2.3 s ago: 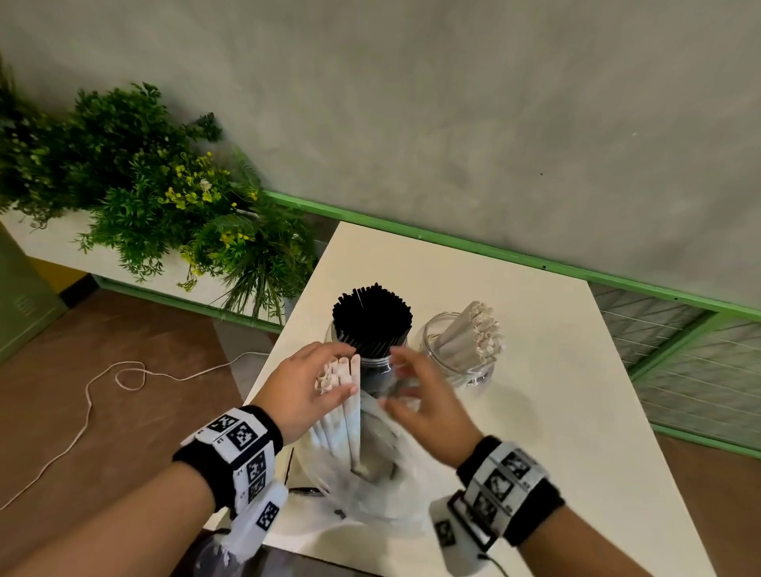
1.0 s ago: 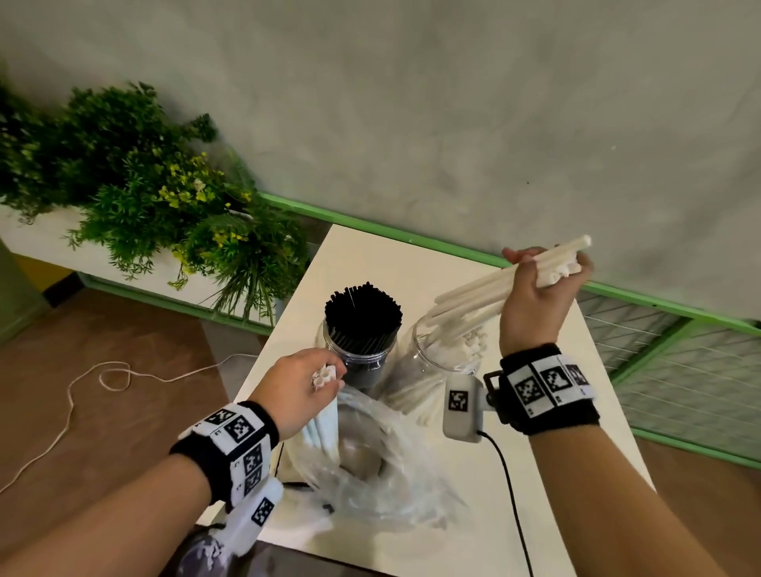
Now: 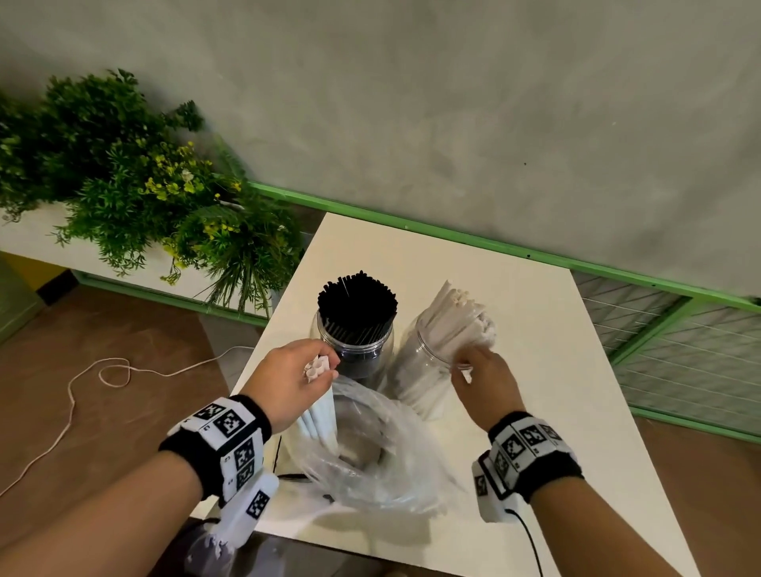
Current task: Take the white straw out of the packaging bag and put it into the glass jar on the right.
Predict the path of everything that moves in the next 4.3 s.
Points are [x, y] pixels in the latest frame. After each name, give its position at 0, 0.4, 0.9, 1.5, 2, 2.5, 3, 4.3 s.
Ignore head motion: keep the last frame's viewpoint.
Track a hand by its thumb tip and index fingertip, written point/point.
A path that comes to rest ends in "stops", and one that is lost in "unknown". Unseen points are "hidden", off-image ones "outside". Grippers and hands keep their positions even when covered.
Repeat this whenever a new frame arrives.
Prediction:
bunch of white straws: hidden hidden hidden hidden hidden hidden [332, 402] [475, 313]
bunch of white straws: [319, 407] [321, 405] [320, 407] [319, 407] [320, 404] [319, 401] [302, 413] [317, 419]
left hand: [332, 373]/[336, 368] [332, 374]/[336, 369] [332, 375]/[336, 370] [333, 371]/[336, 366] [333, 369]/[337, 365] [342, 379]/[331, 344] [314, 402]/[315, 372] [322, 386]/[330, 385]
right hand: [453, 375]/[454, 370] [439, 347]/[487, 305] [448, 321]/[452, 285] [432, 327]/[433, 307] [437, 322]/[444, 295] [437, 330]/[454, 284] [307, 410]/[314, 364] [515, 267]/[550, 231]

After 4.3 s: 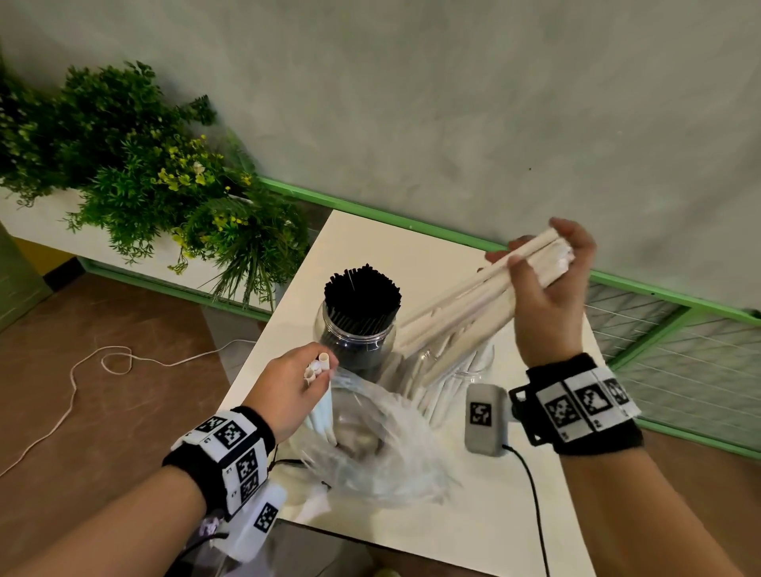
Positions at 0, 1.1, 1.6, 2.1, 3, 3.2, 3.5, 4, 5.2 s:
bunch of white straws: [478, 303] [470, 348] [459, 354] [461, 359] hidden hidden hidden hidden hidden
right hand: [518, 261]/[552, 227] [481, 307]/[490, 281] [457, 320]/[469, 304] [478, 322]/[484, 311] [466, 340]/[468, 292] [450, 328]/[451, 295] [473, 336]/[464, 308] [427, 317]/[457, 292] [437, 306]/[450, 283]

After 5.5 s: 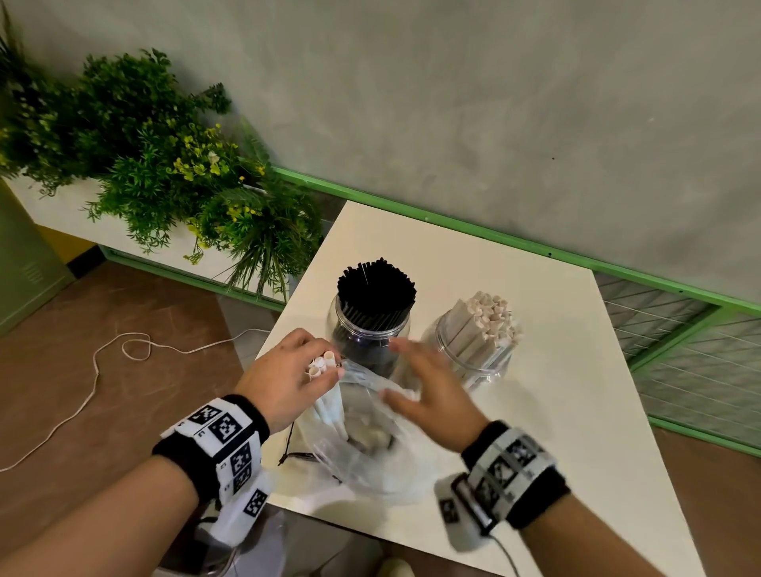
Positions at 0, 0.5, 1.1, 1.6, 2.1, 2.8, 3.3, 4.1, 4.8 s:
clear plastic packaging bag: [371, 438] [371, 438] [340, 434] [384, 434] [425, 445] stops
bunch of white straws: [328, 396] [337, 393] [372, 403] [496, 317] [528, 303] [506, 298] [486, 321] [480, 337] hidden
left hand: [343, 372]/[340, 362] [320, 384]/[335, 346] [321, 406]/[324, 380] [337, 392]/[342, 363] [448, 370]/[453, 336] [470, 352]/[454, 316] [464, 342]/[452, 307] [485, 306]/[491, 284] [475, 298]/[477, 296]
right hand: [381, 388]/[387, 339] [321, 397]/[323, 370] [355, 381]/[370, 353] [516, 281]/[537, 267] [557, 265]/[594, 254] [529, 264]/[565, 236] [486, 278]/[502, 283] [505, 316]/[505, 298] [489, 313]/[485, 294]

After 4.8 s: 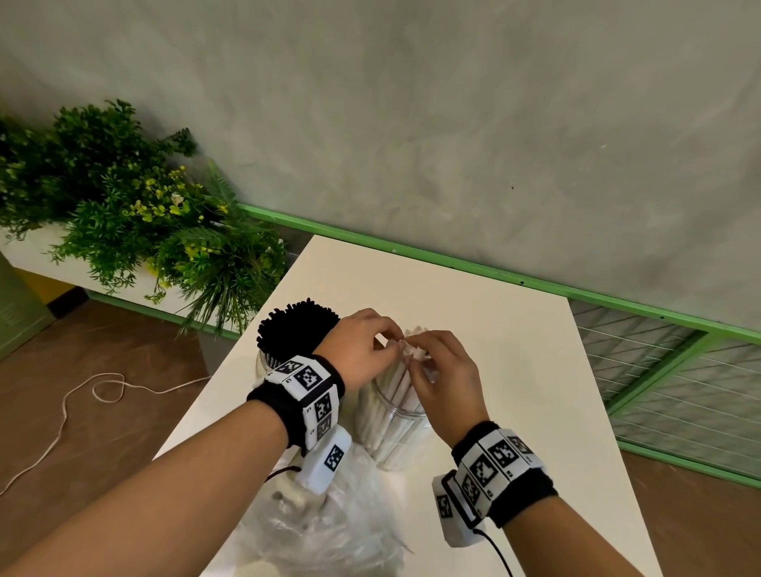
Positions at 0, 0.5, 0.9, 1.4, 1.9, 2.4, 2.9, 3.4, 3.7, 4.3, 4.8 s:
left hand: [399, 340]/[404, 338] [366, 375]/[376, 335] [414, 392]/[381, 341] [430, 391]/[409, 326] [407, 374]/[386, 340] [402, 382]/[387, 329] [394, 377]/[403, 364] [384, 368]/[378, 357] [389, 365]/[381, 359] [381, 349]/[378, 335] [357, 383]/[369, 345]
right hand: [414, 356]/[408, 336] [397, 382]/[389, 349] [410, 412]/[437, 344] [398, 385]/[441, 323] [405, 386]/[439, 340] [425, 380]/[454, 334] [434, 389]/[412, 347] [406, 383]/[399, 339] [401, 370]/[404, 335] [402, 362]/[410, 323] [386, 361]/[384, 322]

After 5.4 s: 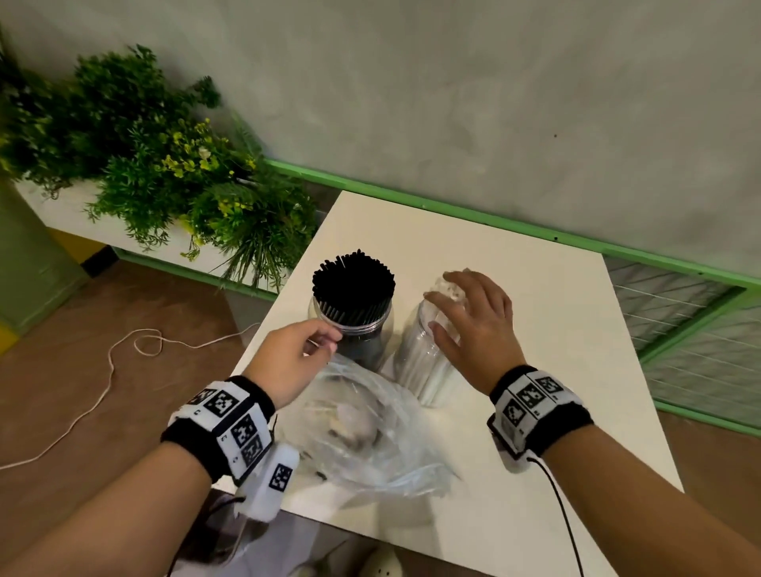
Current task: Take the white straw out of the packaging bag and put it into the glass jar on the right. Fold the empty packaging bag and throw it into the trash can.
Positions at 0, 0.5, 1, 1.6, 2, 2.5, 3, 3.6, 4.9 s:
clear plastic packaging bag: [366, 431] [352, 427] [366, 429] [382, 411] [360, 416] [392, 378] [395, 349] [391, 338] [401, 309]
left hand: [330, 345]/[341, 339] [295, 384]/[290, 387] [308, 400]/[304, 389] [313, 366]/[304, 366] [353, 352]/[360, 339] [324, 306]/[326, 312] [270, 242]/[285, 255] [254, 225]/[276, 238] [352, 399]/[351, 383]
right hand: [437, 322]/[433, 300] [421, 451]/[418, 449] [442, 450]/[434, 425] [482, 398]/[481, 389] [383, 364]/[383, 332] [506, 296]/[499, 294] [607, 287]/[597, 292] [489, 351]/[503, 330] [369, 428]/[386, 375]

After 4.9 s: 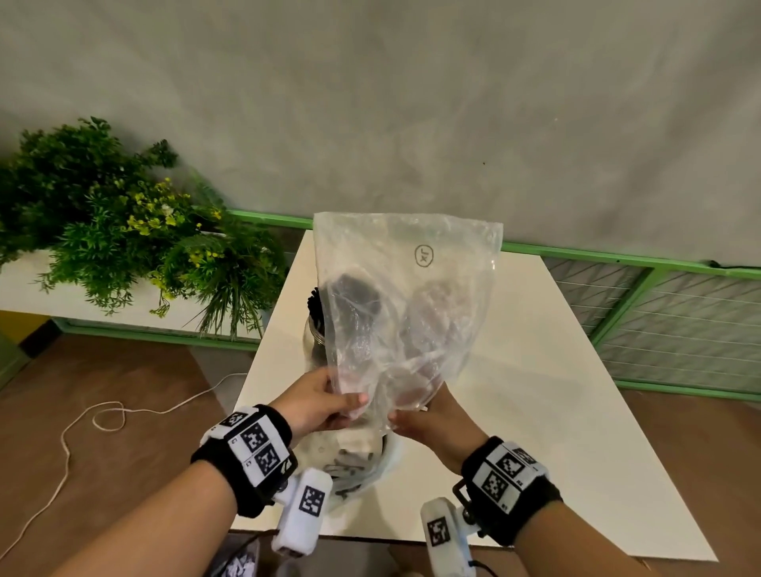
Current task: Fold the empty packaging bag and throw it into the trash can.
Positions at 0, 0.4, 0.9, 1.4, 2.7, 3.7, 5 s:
clear plastic packaging bag: [398, 312] [388, 325] [380, 349] [396, 352] [380, 346] [399, 323] [402, 390]
left hand: [367, 399]/[363, 386] [289, 380]/[285, 372] [298, 339]/[295, 345] [303, 326]/[300, 336] [385, 311]/[413, 308] [372, 308]/[357, 254] [391, 345]/[412, 343]
right hand: [387, 421]/[391, 375] [468, 404]/[466, 378] [460, 352]/[464, 359] [474, 347]/[494, 356] [356, 387]/[392, 281] [381, 348]/[416, 308] [423, 322]/[397, 339]

